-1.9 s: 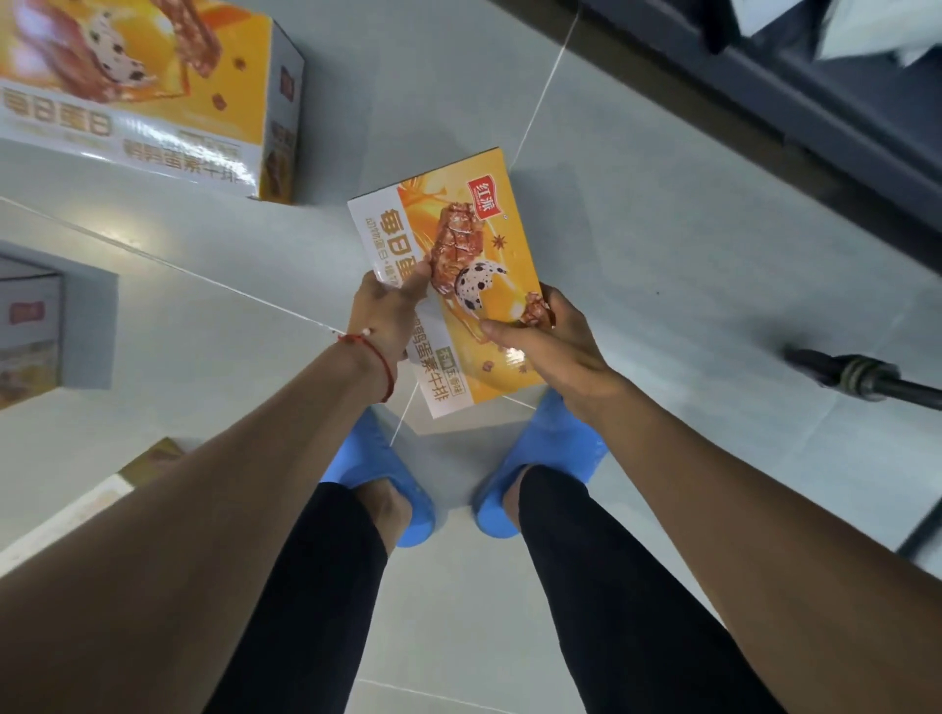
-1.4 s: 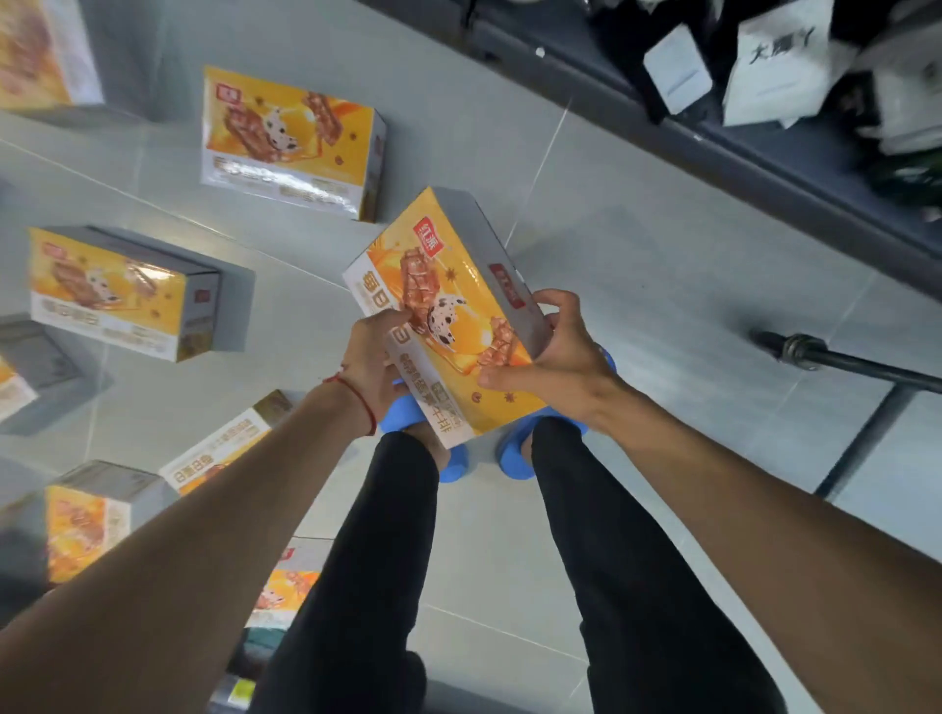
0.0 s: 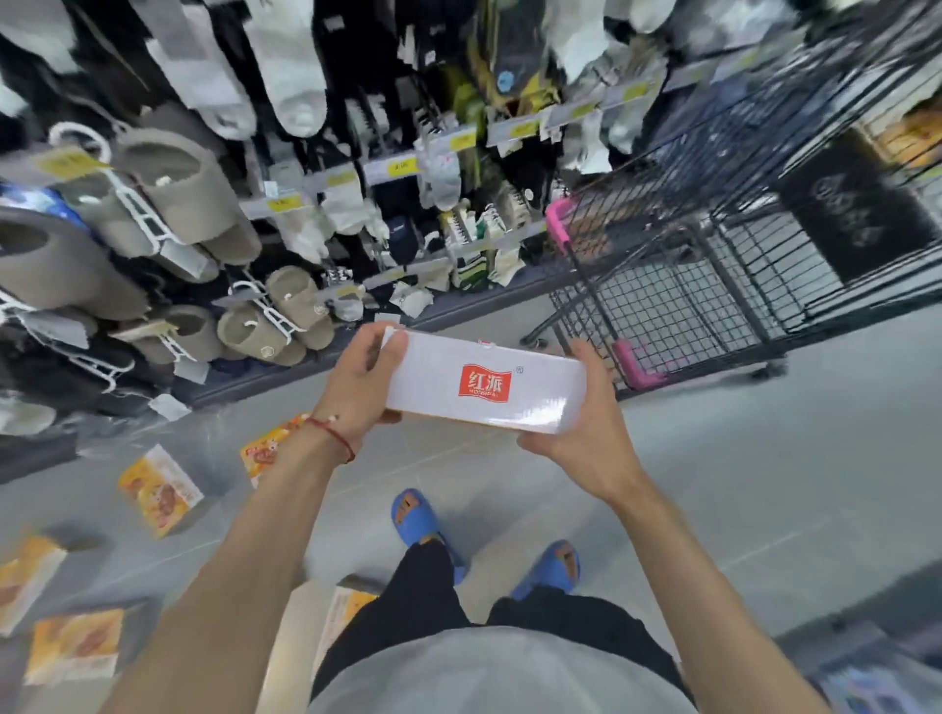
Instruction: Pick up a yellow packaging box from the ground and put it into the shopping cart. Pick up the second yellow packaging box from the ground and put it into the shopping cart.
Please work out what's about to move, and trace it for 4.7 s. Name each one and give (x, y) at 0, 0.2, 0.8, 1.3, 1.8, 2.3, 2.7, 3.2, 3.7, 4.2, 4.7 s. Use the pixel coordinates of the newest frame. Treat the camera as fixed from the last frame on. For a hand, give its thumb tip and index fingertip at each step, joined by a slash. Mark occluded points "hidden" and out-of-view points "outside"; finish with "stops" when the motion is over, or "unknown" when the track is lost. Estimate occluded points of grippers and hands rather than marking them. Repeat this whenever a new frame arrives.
yellow and white snack box: (483, 383) (573, 392) (727, 291) (773, 208) (784, 199) (716, 218) (699, 216) (705, 212) stops
left hand: (400, 332)/(408, 335) (481, 338)/(485, 337) (712, 303)/(656, 239) (776, 219)/(718, 159) (803, 209)/(732, 176) (723, 230)/(697, 211) (699, 231)/(666, 215) (710, 222)/(679, 212) (748, 223)/(749, 206) (842, 304)/(815, 292) (701, 524)/(678, 511)
right hand: (518, 443)/(570, 344) (613, 456)/(677, 354) (789, 338)/(820, 294) (831, 230)/(854, 194) (848, 204)/(841, 168) (761, 219)/(761, 190) (745, 213)/(742, 183) (752, 211)/(758, 186) (792, 225)/(782, 211) (854, 283)/(835, 268) (714, 437)/(708, 428)

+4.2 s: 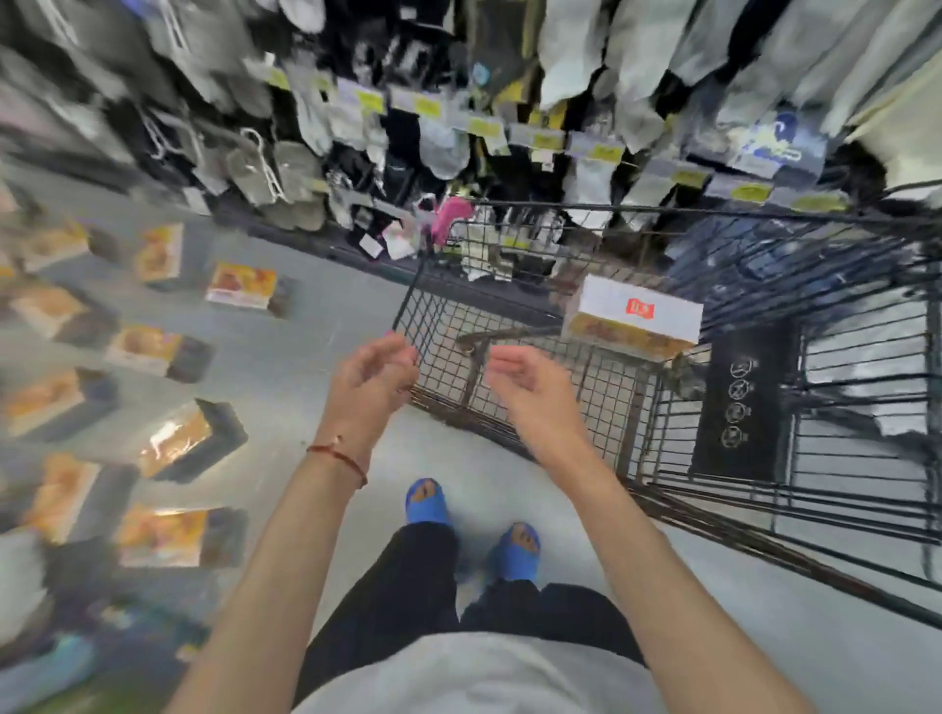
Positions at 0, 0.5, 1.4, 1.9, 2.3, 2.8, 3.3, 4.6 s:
yellow and white snack box: (243, 286) (243, 286) (243, 286) (243, 286) (243, 286) (243, 286) (246, 287) (41, 171)
left hand: (419, 366)/(418, 344) (116, 400)/(120, 384) outside (0, 195)/(7, 191) (85, 240)/(88, 236) (180, 290)/(178, 295) (219, 281)/(216, 288) outside
right hand: (492, 378)/(488, 355) (209, 368)/(187, 346) (56, 201)/(53, 195) (58, 170)/(62, 168) (128, 212)/(129, 212) (222, 273)/(223, 279) (257, 276)/(272, 288) (56, 138)/(104, 152)

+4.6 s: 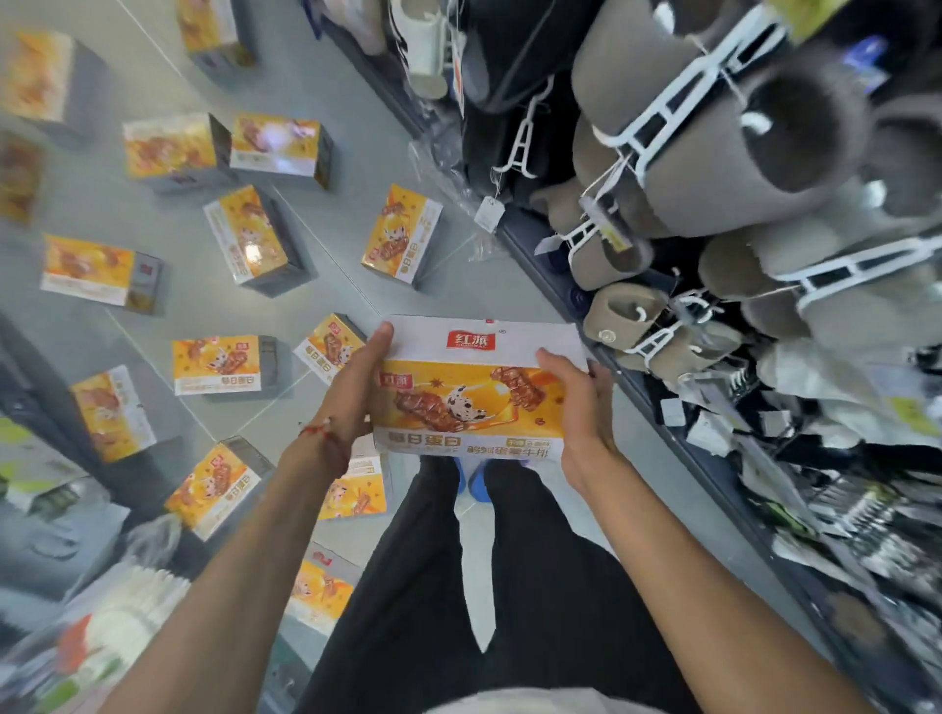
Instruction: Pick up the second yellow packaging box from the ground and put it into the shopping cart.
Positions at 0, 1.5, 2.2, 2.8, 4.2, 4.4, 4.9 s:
yellow and white snack box: (474, 387) outside outside outside outside outside outside
left hand: (386, 329)/(406, 354) outside/(866, 709) outside outside outside outside outside
right hand: (530, 357)/(559, 360) outside outside outside outside outside outside

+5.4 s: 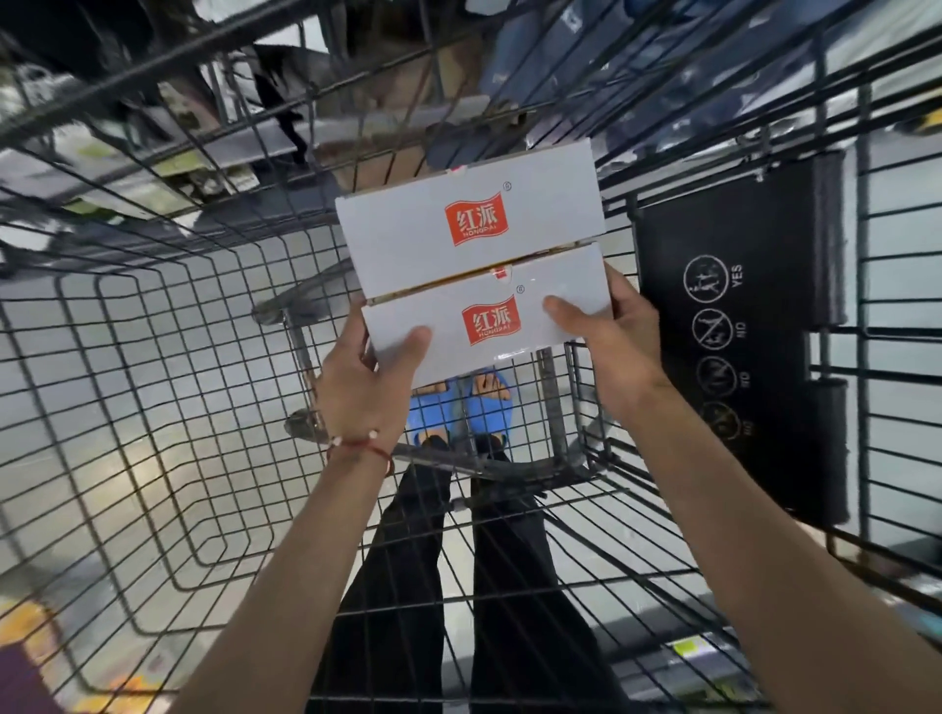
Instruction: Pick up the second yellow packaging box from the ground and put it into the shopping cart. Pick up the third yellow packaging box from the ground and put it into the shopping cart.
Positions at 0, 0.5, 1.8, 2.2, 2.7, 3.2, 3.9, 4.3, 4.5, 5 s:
yellow and white snack box: (489, 317) (491, 280) stops
yellow and white snack box: (26, 630) (26, 630) (26, 630) (26, 630) (26, 630) (26, 630) (26, 630) (22, 626) (40, 610) (2, 651)
left hand: (423, 326)/(390, 296) (410, 399)/(373, 345) outside outside outside outside outside outside/(10, 693) outside/(27, 661) outside
right hand: (545, 313)/(570, 271) (521, 393)/(552, 350) outside outside outside outside outside outside/(6, 613) (18, 638)/(27, 608) outside

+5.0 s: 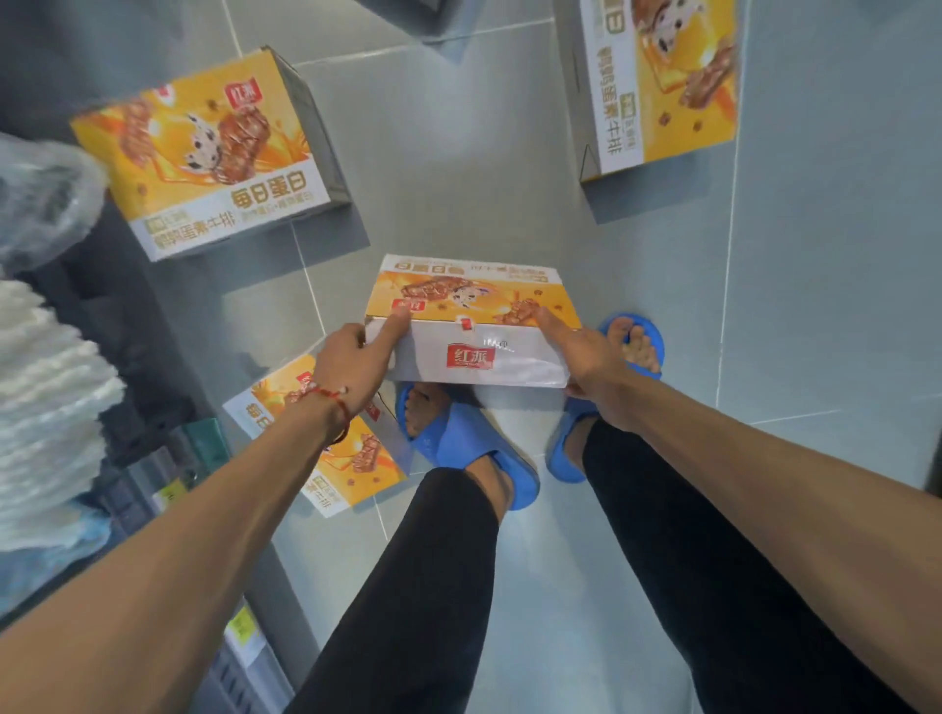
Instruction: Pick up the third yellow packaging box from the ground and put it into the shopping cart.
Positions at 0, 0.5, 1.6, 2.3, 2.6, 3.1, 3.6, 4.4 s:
yellow and white snack box: (473, 321) (475, 338) hidden hidden hidden hidden outside outside
left hand: (403, 306)/(393, 344) (422, 323)/(391, 306) unknown
right hand: (538, 308)/(539, 335) (537, 291)/(556, 273) unknown

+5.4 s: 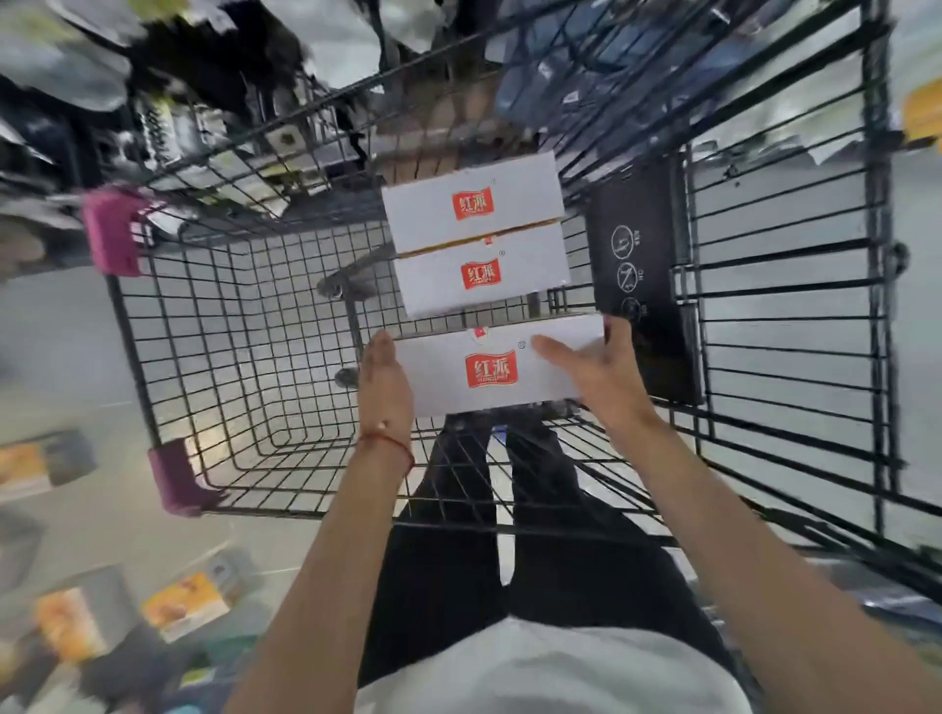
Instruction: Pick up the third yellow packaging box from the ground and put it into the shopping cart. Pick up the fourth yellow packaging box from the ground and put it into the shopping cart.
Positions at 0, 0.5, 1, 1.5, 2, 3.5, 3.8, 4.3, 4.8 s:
yellow and white snack box: (493, 367) (495, 337) (488, 337) (496, 332) (494, 329) (471, 420) (471, 420) hidden hidden
left hand: (384, 323)/(385, 332) (422, 309)/(406, 313) (441, 315)/(414, 310) (441, 307)/(416, 305) (439, 308)/(418, 310) outside outside outside outside
right hand: (532, 346)/(580, 321) (521, 327)/(547, 302) (515, 331)/(539, 299) (526, 327)/(550, 293) (529, 331)/(551, 304) outside outside outside outside

